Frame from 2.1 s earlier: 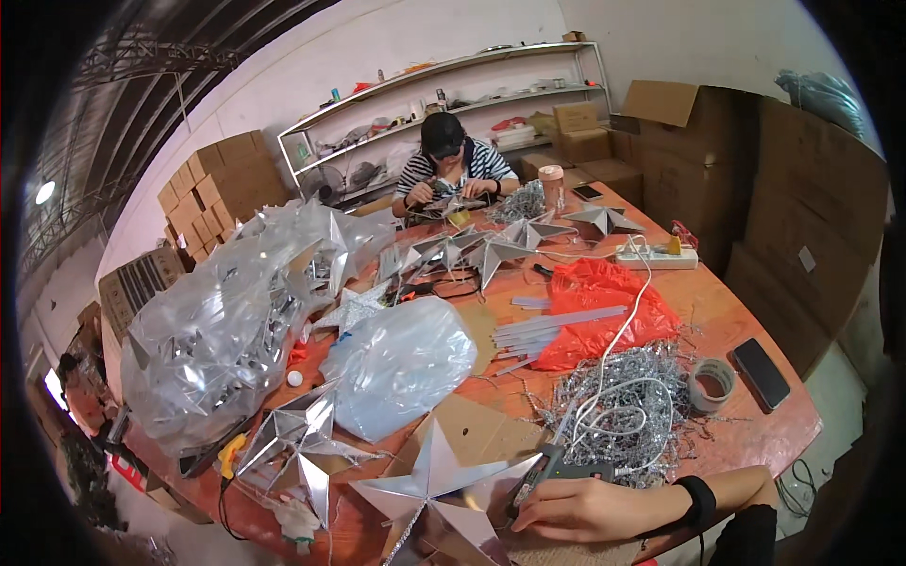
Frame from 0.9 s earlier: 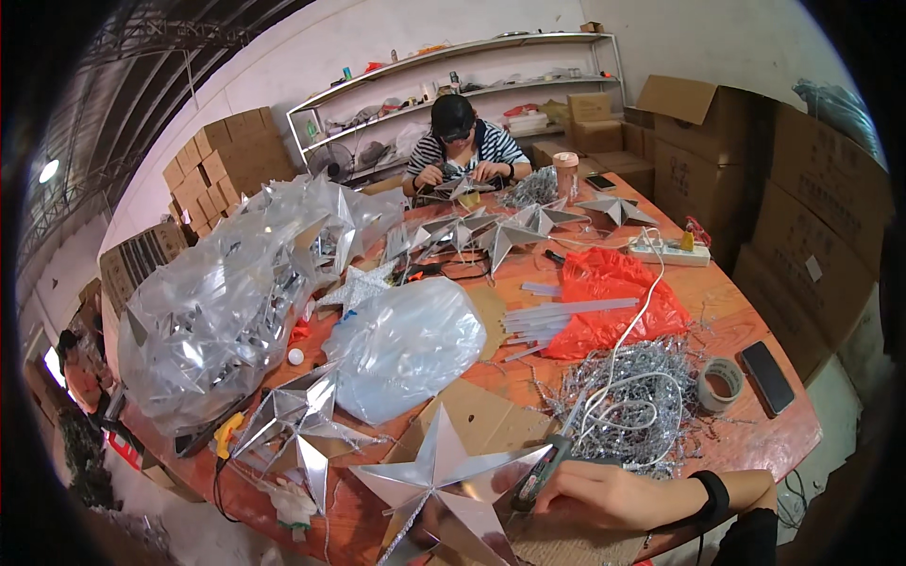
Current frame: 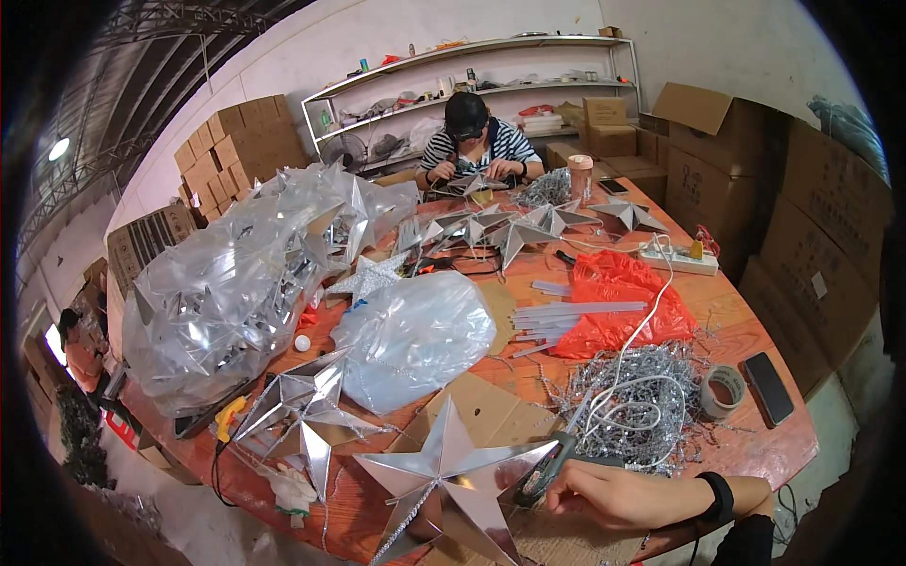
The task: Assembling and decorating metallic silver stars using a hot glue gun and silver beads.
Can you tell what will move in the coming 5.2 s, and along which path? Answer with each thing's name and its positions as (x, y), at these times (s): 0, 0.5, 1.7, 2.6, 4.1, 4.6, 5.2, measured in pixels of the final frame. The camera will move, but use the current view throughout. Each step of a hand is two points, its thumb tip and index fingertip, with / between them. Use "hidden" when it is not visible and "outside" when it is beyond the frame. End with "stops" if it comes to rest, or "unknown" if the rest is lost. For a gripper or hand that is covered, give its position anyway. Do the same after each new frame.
dark green hot glue gun: (549, 464) (549, 464) (549, 464) (556, 463) (521, 422) (530, 430) (526, 468)
left hand: outside outside outside (488, 564)/(493, 562) outside/(500, 559) outside/(503, 563) outside
right hand: (566, 513)/(556, 502) (564, 508)/(561, 493) (701, 496)/(688, 478) (589, 490)/(592, 459) (542, 464)/(537, 446) (543, 472)/(538, 448) (565, 503)/(556, 463)

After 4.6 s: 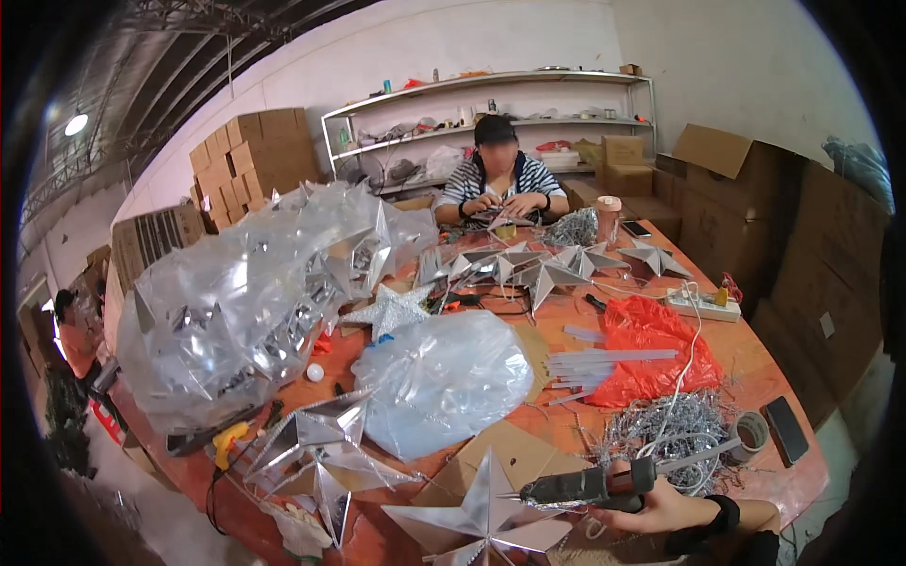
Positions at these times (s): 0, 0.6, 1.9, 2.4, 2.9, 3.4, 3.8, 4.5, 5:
dark green hot glue gun: (595, 485) (593, 521) (621, 541) (629, 551) (638, 555) outside outside (644, 550) (613, 531)
right hand: (594, 523)/(588, 500) (611, 550)/(604, 513) outside/(643, 550) outside/(646, 558) outside/(647, 545) outside outside/(674, 565) outside/(658, 543) (682, 467)/(681, 450)

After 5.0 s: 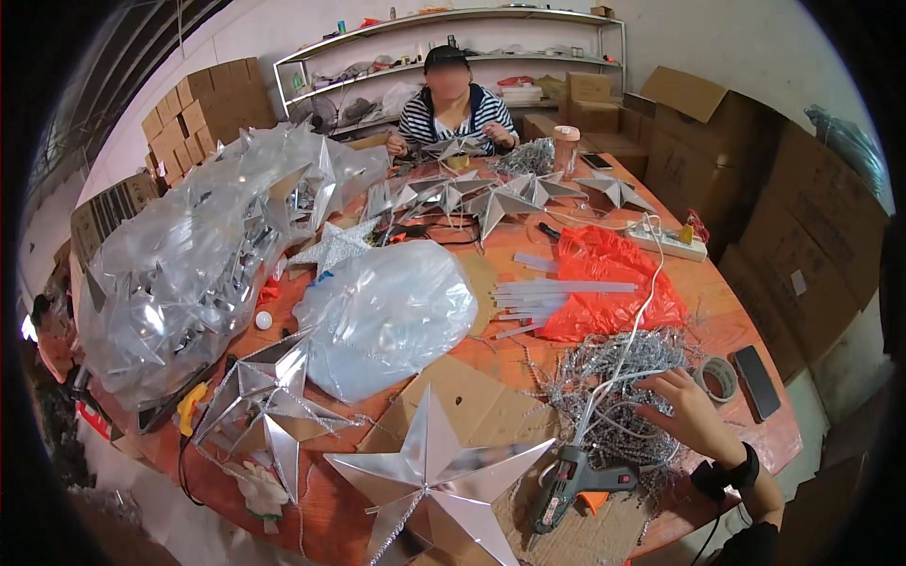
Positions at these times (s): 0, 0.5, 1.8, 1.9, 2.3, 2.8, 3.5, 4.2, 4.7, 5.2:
silver bead strand: hidden hidden (792, 297) hidden hidden hidden outside outside outside outside
right hand: (643, 411)/(642, 393) (655, 390)/(654, 373) (827, 317)/(831, 299) (844, 381)/(855, 360) unknown

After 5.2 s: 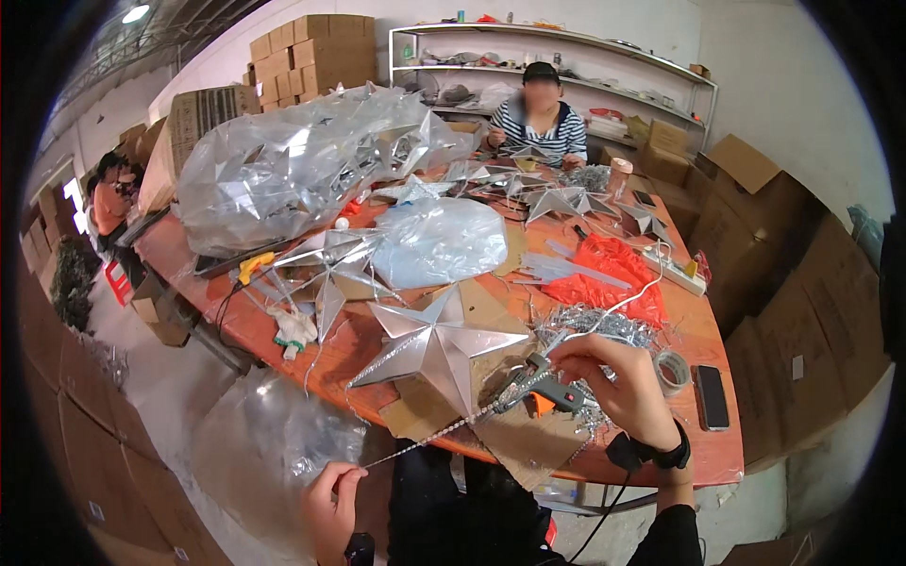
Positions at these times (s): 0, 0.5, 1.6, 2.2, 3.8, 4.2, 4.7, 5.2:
silver bead strand: (450, 427) (455, 431) hidden hidden (464, 399) (462, 392) stops
left hand: (348, 472)/(355, 475) (342, 495)/(350, 493) (454, 492)/(449, 482) (435, 486)/(433, 481) (458, 466)/(455, 473) (477, 472)/(477, 475) (486, 471)/(487, 476) (484, 464)/(486, 470)
right hand: (575, 371)/(560, 356) (569, 382)/(565, 369) (469, 496)/(463, 483) (466, 487)/(464, 471) (481, 359)/(477, 339) (465, 352)/(461, 334) (457, 348)/(455, 332) (455, 344)/(453, 329)

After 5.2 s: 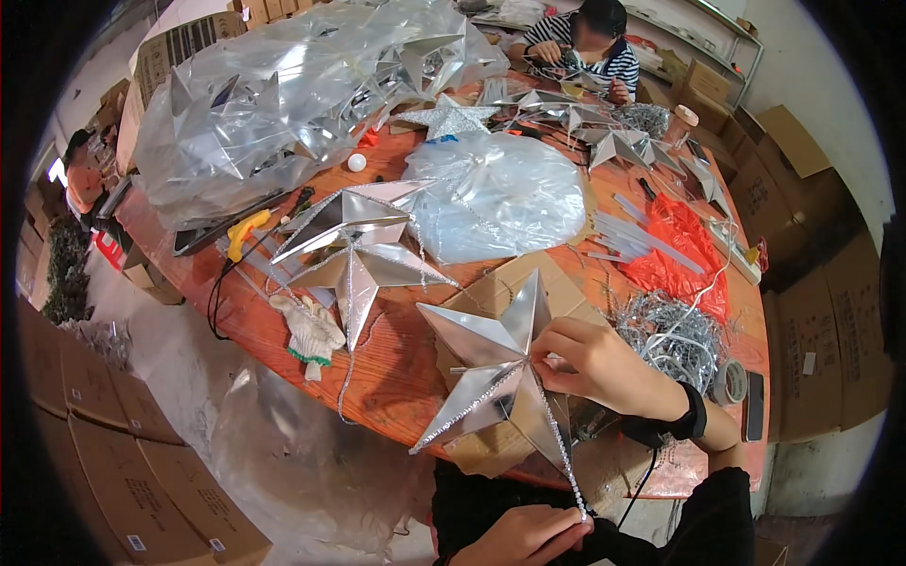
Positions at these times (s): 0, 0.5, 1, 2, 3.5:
right hand: (547, 375)/(547, 357) (549, 373)/(548, 356) (562, 387)/(545, 365) (569, 390)/(542, 364) (596, 488)/(570, 473)

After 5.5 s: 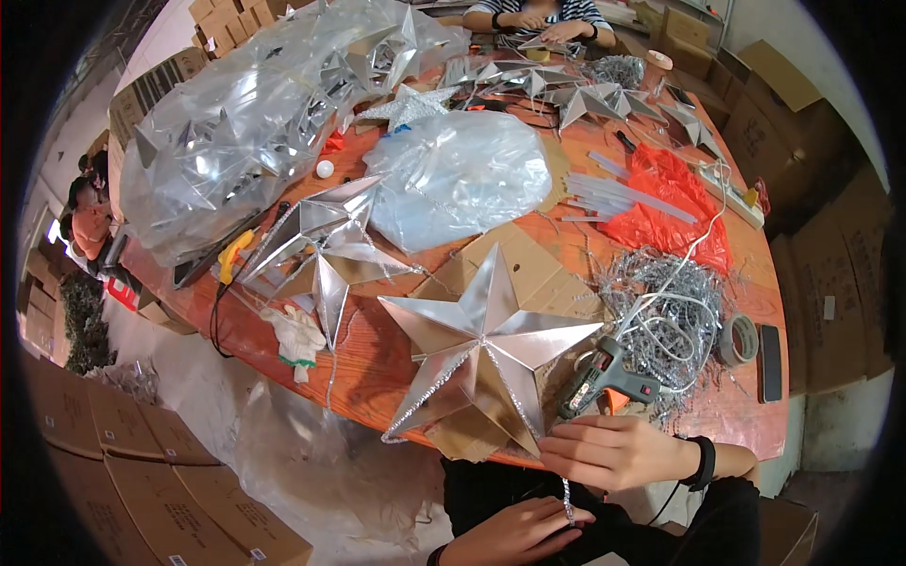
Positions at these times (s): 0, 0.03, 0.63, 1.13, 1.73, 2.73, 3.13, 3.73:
silver bead strand: (534, 430) (534, 430) (528, 428) (529, 430) (528, 427) (521, 405) stops
left hand: (575, 538)/(593, 516) (575, 538)/(592, 516) (579, 537)/(591, 517) (579, 537)/(590, 519) (579, 534)/(586, 515) (542, 505)/(541, 469) (543, 488)/(540, 462) (548, 490)/(552, 475)
right hand: (576, 468)/(548, 453) (576, 468)/(548, 452) (575, 475)/(547, 458) (574, 498)/(554, 483) (572, 500)/(556, 480) (534, 362)/(509, 341) (526, 364)/(501, 344) (525, 366)/(497, 343)

